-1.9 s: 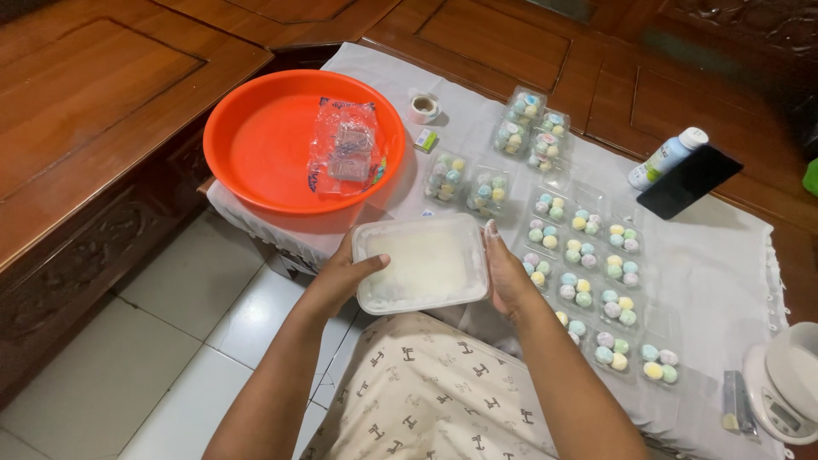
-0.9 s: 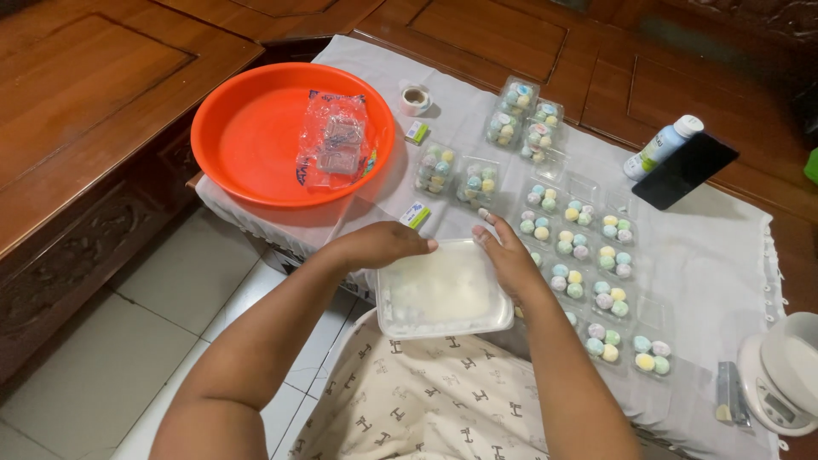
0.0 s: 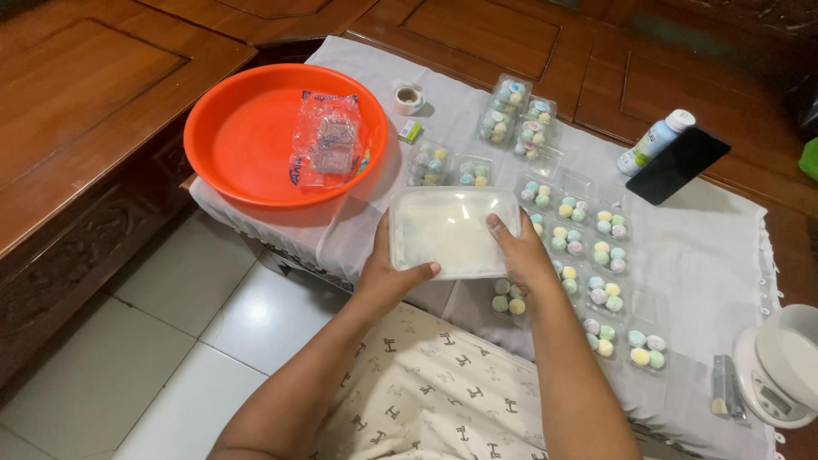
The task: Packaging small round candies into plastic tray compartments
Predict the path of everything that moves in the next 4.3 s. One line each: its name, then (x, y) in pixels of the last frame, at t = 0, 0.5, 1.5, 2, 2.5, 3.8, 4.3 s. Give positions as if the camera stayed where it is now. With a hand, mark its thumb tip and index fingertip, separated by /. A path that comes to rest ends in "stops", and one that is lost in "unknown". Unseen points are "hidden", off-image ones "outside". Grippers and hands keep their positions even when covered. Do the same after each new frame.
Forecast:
white lidded plastic container: (455, 233) (288, 123) (258, 136) stops
small green and white staple box: (412, 213) (412, 213) (412, 213) (417, 208) (340, 133) (375, 167) (375, 167)
left hand: (447, 258)/(395, 199) (271, 155)/(266, 158) (406, 188)/(402, 163) (415, 223)/(406, 201) (345, 150)/(326, 122) (352, 169)/(339, 155) (448, 174)/(443, 153)
right hand: (490, 216)/(508, 204) (526, 210)/(526, 198) (490, 231)/(495, 216) (483, 244)/(490, 227) (483, 244)/(489, 229) (483, 246)/(489, 231) (485, 241)/(496, 248)

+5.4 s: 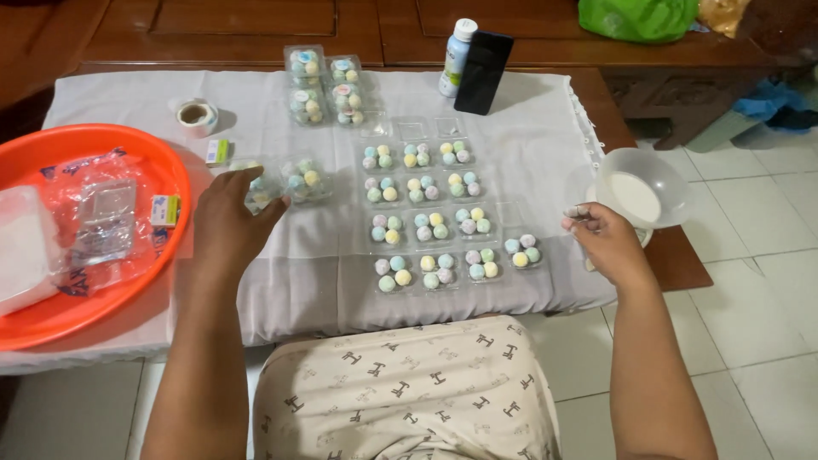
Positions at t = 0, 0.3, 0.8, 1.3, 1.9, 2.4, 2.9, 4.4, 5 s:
small metal stapler: (579, 234) (581, 229) (586, 231) (586, 234) (602, 251) (600, 251) (473, 207) (440, 164) (421, 168)
clear clamshell pack of pastel candies: (521, 252) (521, 252) (521, 252) (521, 252) (526, 261) (530, 246) (419, 206) (417, 199) (409, 210)
left hand: (281, 203)/(260, 173) (326, 202)/(307, 177) (463, 163)/(464, 152) (513, 207)/(512, 201) (525, 258)/(521, 238) (536, 245)/(528, 229) (419, 211)/(409, 191) (422, 214)/(408, 183) (421, 228)/(411, 199)
right hand: (569, 226)/(572, 211) (574, 236)/(584, 221) (590, 249)/(590, 229) (579, 249)/(589, 221) (609, 235)/(606, 231) (613, 230)/(608, 230) (450, 203)/(461, 190) (484, 134)/(477, 134) (443, 151)/(433, 149)

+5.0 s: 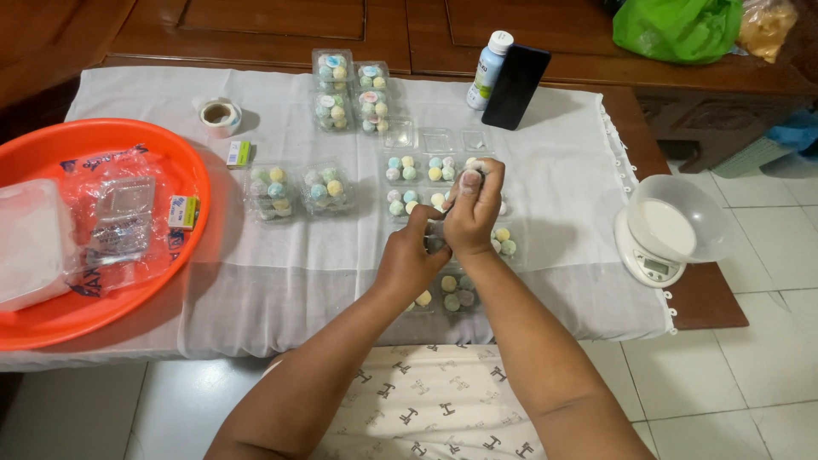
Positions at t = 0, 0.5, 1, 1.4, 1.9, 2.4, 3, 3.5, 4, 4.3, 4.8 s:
small metal stapler: (458, 194) (498, 189) (481, 194) (478, 195) (483, 189) (479, 190) (501, 190) (498, 188) (489, 190) (471, 196) (440, 201)
clear clamshell pack of pastel candies: (436, 231) (430, 218) (440, 225) (444, 229) (395, 239) (306, 263) hidden hidden hidden hidden (287, 267)
clear clamshell pack of pastel candies: (401, 167) (401, 167) (401, 167) (401, 167) (401, 167) (401, 167) (401, 167) (395, 168) (391, 165) (400, 155) (388, 200)
left hand: (447, 250)/(438, 219) (435, 224)/(421, 213) (450, 234)/(440, 197) (453, 236)/(453, 202) (389, 250)/(378, 202) (306, 279)/(301, 245) (404, 134)/(417, 125) (409, 139)/(410, 131) (391, 175)/(389, 151) (403, 160)/(399, 139) (397, 202)/(369, 178)
right hand: (478, 172)/(465, 169) (547, 164)/(541, 159) (525, 170)/(519, 166) (522, 170)/(515, 169) (524, 164)/(520, 162) (518, 164)/(515, 162) (543, 164)/(538, 164) (541, 160)/(532, 159) (527, 166)/(514, 170) (486, 165)/(479, 170) (422, 184)/(430, 184)

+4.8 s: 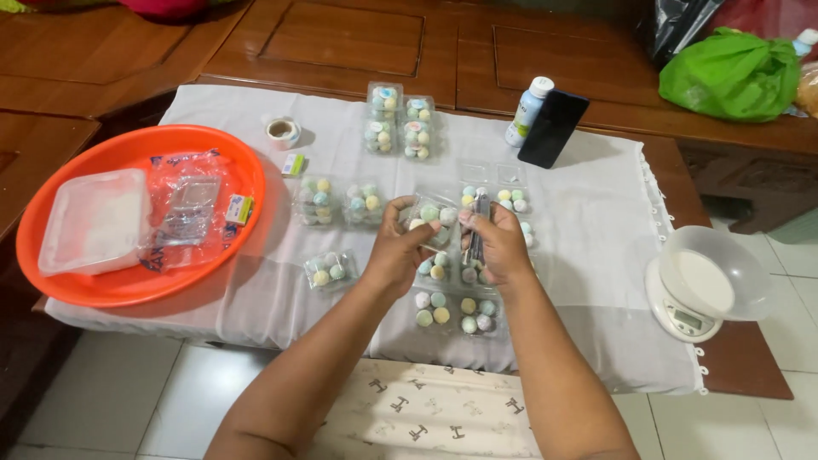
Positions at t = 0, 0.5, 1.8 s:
small metal stapler: (478, 230) (524, 222) (491, 237)
clear clamshell pack of pastel candies: (431, 222) (472, 250) (467, 261)
left hand: (437, 226)/(413, 202) (478, 265)/(470, 218) (473, 284)/(466, 250)
right hand: (463, 212)/(470, 213) (552, 200)/(568, 193) (503, 217)/(505, 207)

